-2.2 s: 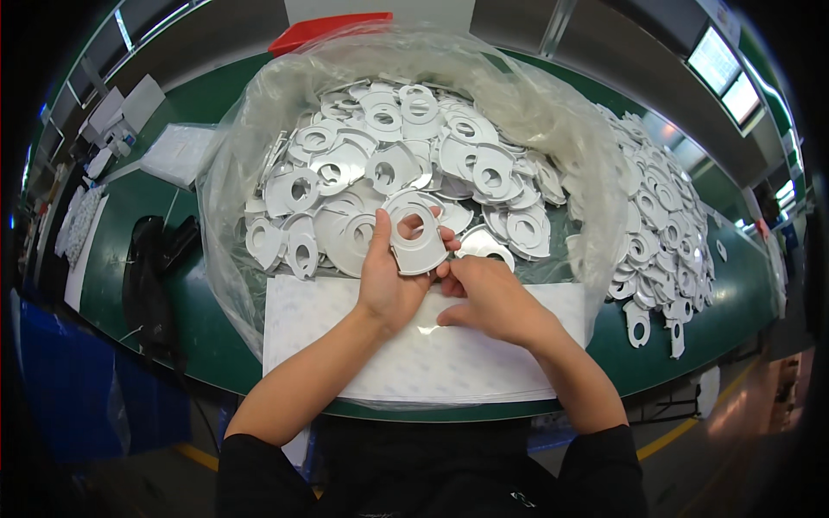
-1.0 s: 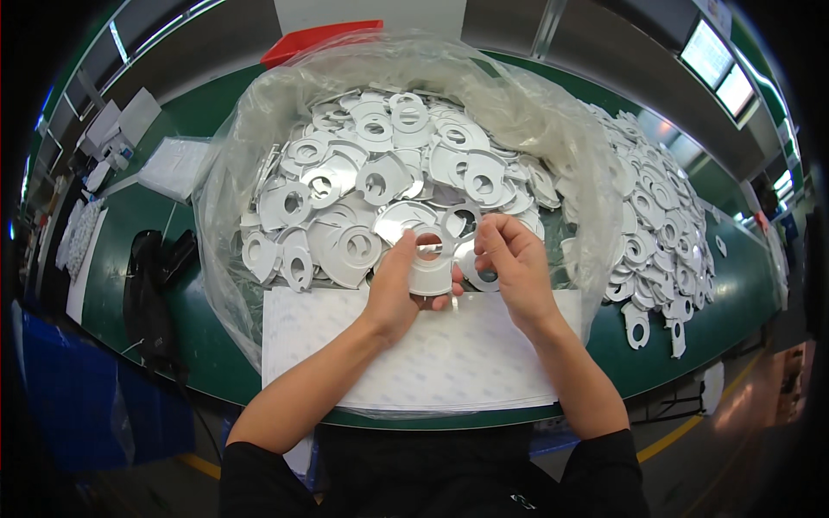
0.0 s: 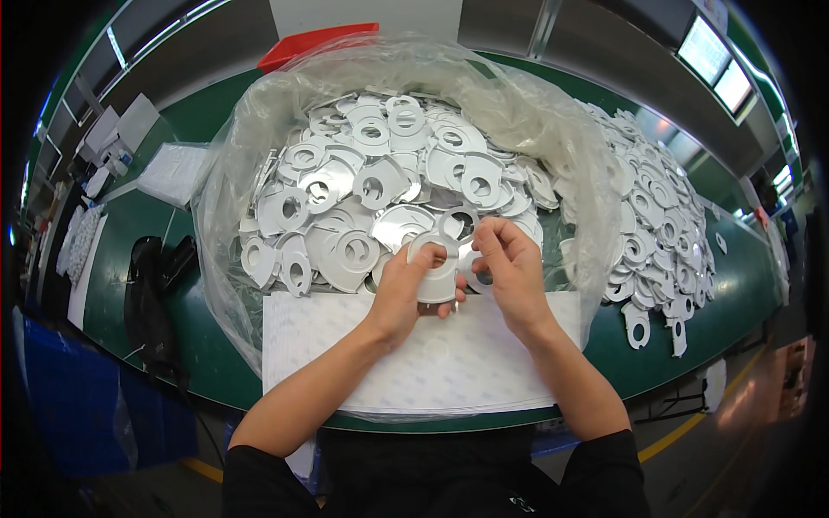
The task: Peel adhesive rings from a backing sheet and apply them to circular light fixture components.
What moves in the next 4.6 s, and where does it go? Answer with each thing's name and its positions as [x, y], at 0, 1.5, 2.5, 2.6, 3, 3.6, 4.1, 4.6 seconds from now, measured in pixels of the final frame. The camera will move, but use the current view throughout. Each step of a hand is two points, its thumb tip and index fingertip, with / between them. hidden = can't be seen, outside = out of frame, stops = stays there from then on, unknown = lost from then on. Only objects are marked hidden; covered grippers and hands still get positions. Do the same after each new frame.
white plastic fixture plate: [434, 269] [429, 267] [439, 276] [443, 279] [446, 286] [455, 275] hidden hidden
white plastic fixture plate: [295, 267] [295, 267] [295, 267] [295, 267] [295, 267] [295, 267] [297, 261] [316, 241]
translucent adhesive ring: [459, 225] [430, 250] [440, 262] [444, 265] [452, 271] [461, 258] hidden hidden
left hand: [425, 242]/[444, 255] [388, 228]/[445, 257] [443, 267]/[452, 267] [439, 260]/[455, 270] [409, 233]/[465, 272] [431, 230]/[467, 255] [318, 298]/[301, 282] [323, 222]/[330, 252]
right hand: [480, 228]/[471, 233] [452, 253]/[450, 258] [464, 251]/[460, 252] [463, 251]/[464, 252] [448, 271]/[483, 270] [488, 241]/[488, 246] [572, 206]/[567, 184] [418, 363]/[405, 332]

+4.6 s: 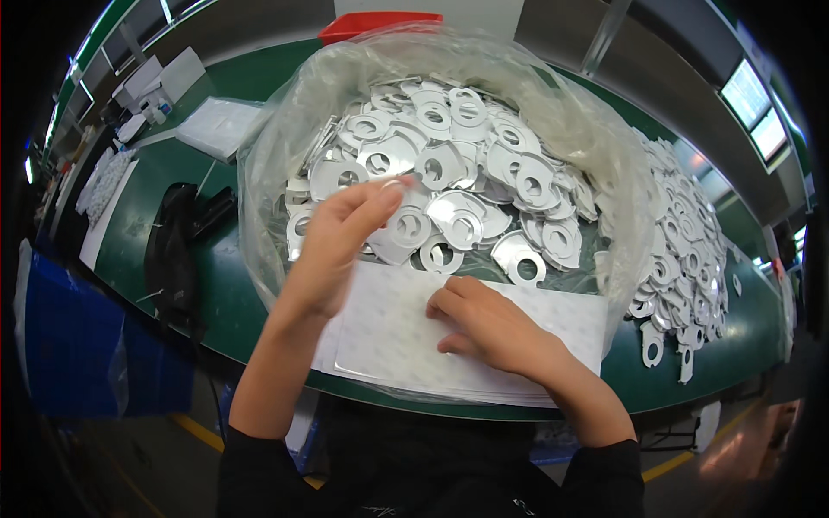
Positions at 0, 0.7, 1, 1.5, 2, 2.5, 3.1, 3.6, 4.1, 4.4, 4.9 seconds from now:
white plastic fixture plate: [376, 207] [465, 245] [473, 252] [472, 254] [472, 255] [470, 255] [464, 247] [477, 263] [483, 271] [485, 277] [478, 270]
translucent adhesive ring: hidden [477, 292] [480, 238] [477, 238] [476, 239] [474, 239] [465, 233] [477, 247] [486, 256] [492, 263] [483, 257]
left hand: [390, 189]/[390, 220] [433, 207]/[482, 224] [444, 209]/[495, 240] [445, 211]/[495, 242] [446, 210]/[494, 243] [442, 211]/[484, 240] [443, 207]/[485, 226] [479, 247]/[490, 243] [461, 225]/[503, 259] [460, 228]/[503, 265] [447, 213]/[489, 260]
right hand: [447, 346]/[440, 314] [505, 286]/[516, 272] [507, 241]/[517, 232] [498, 243]/[506, 237] [496, 244]/[505, 239] [496, 254]/[504, 242] [498, 254]/[507, 221] [500, 250]/[494, 246] [501, 242]/[504, 261] [486, 256]/[521, 270] [503, 264]/[515, 269]

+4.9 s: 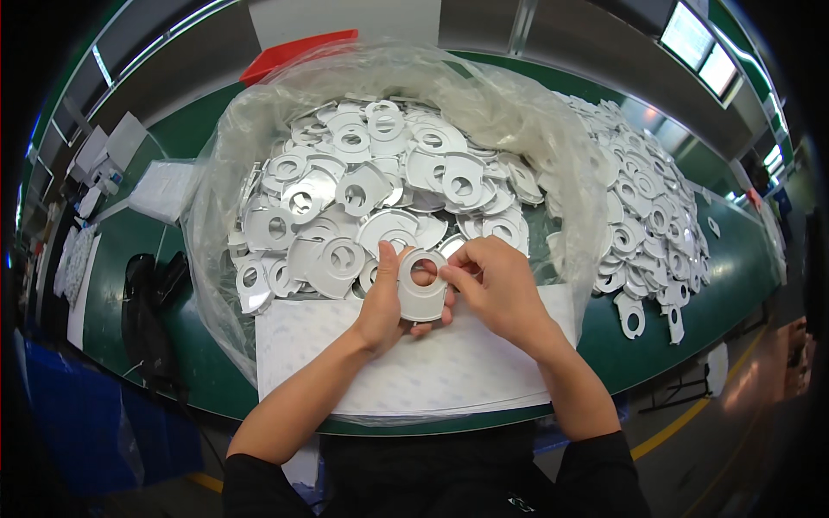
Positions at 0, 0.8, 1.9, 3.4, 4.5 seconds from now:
white plastic fixture plate: [421, 285] [645, 142] hidden hidden hidden
white plastic fixture plate: [337, 267] [344, 256] [362, 249] [394, 262] [402, 270]
translucent adhesive ring: hidden hidden hidden [435, 217] [397, 255]
left hand: [376, 236]/[432, 272] [365, 252]/[344, 226] [316, 230]/[360, 232] [374, 234]/[404, 242] [358, 236]/[417, 256]
right hand: [446, 274]/[460, 275] [637, 180]/[626, 174] [404, 331]/[406, 300] [452, 227]/[450, 230] [419, 257]/[420, 264]

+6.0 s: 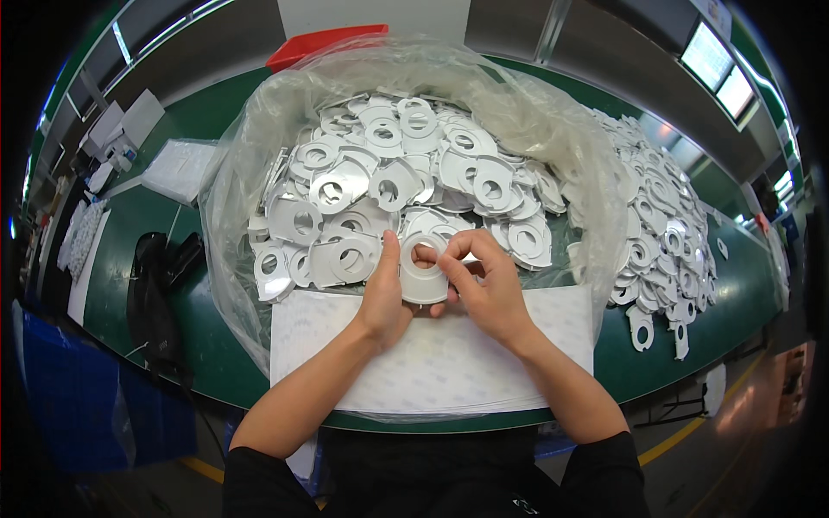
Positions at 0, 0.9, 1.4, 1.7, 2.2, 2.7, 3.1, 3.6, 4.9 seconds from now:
white plastic fixture plate: [424, 269] [436, 281] [436, 281] [436, 274] hidden hidden hidden hidden hidden
white plastic fixture plate: [343, 260] [343, 260] [343, 260] [343, 260] [353, 258] [360, 227] [432, 277] stops
translucent adhesive ring: [424, 254] [441, 267] [440, 266] [441, 260] hidden hidden hidden hidden hidden
translucent adhesive ring: hidden hidden hidden hidden hidden hidden [429, 336] [446, 243] [426, 264]
left hand: [387, 230]/[436, 260] [403, 242]/[457, 278] [396, 231]/[452, 274] [404, 224]/[459, 264] [356, 279]/[356, 237] [381, 252]/[375, 203] [402, 237]/[454, 251] [395, 236]/[456, 259] [392, 237]/[450, 262]
right hand: [444, 263]/[448, 261] [453, 252]/[463, 270] [446, 276]/[477, 276] [467, 253]/[471, 258] [573, 200]/[569, 177] [430, 391]/[427, 372] [435, 390]/[437, 380] [468, 246]/[469, 249] [443, 266]/[447, 272]

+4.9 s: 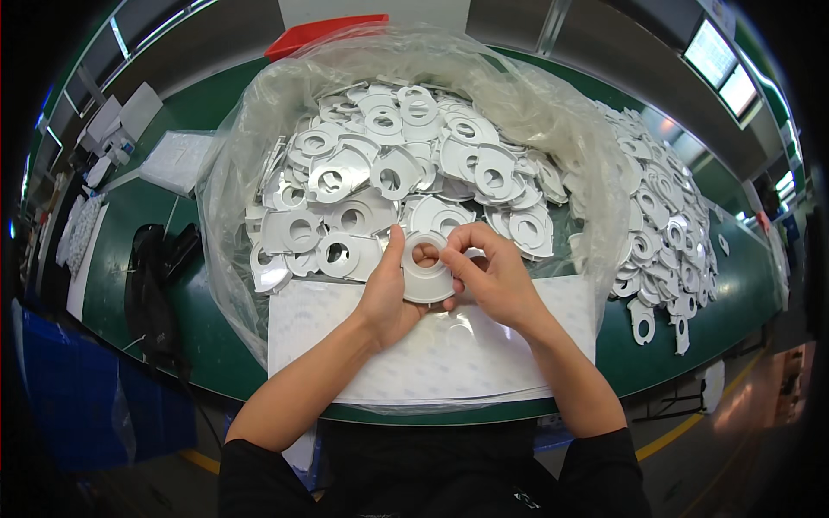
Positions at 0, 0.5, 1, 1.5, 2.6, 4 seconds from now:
white plastic fixture plate: [427, 268] [426, 268] [437, 275] [440, 282] hidden hidden
white plastic fixture plate: [346, 256] [346, 256] [346, 256] [346, 256] [350, 257] [424, 255]
translucent adhesive ring: [426, 253] [424, 253] [437, 261] [442, 267] hidden hidden
left hand: [392, 225]/[450, 251] [388, 225]/[446, 249] [400, 230]/[463, 262] [401, 233]/[459, 267] [346, 267]/[344, 241] [397, 217]/[435, 246]
right hand: [444, 255]/[448, 261] [449, 253]/[456, 232] [457, 250]/[458, 257] [435, 275]/[476, 267] [671, 181]/[656, 167] [416, 394]/[423, 381]

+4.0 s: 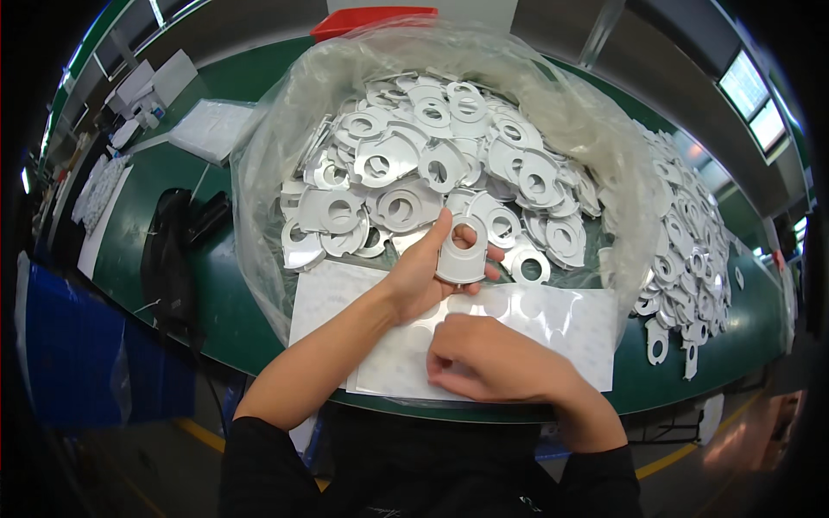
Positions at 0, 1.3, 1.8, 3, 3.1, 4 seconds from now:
white plastic fixture plate: [462, 250] [459, 254] [458, 254] [454, 256] [458, 257] [475, 275]
translucent adhesive ring: hidden [464, 239] [464, 239] [454, 239] [458, 240] [482, 260]
left hand: [440, 209]/[474, 242] [433, 210]/[475, 245] [432, 210]/[479, 242] [459, 248]/[469, 239] [461, 249]/[472, 237] [450, 220]/[491, 243]
right hand: [441, 387]/[449, 374] [483, 242]/[479, 249] [483, 241]/[479, 247] [492, 236]/[488, 230] [491, 241]/[485, 235] [476, 254]/[510, 270]

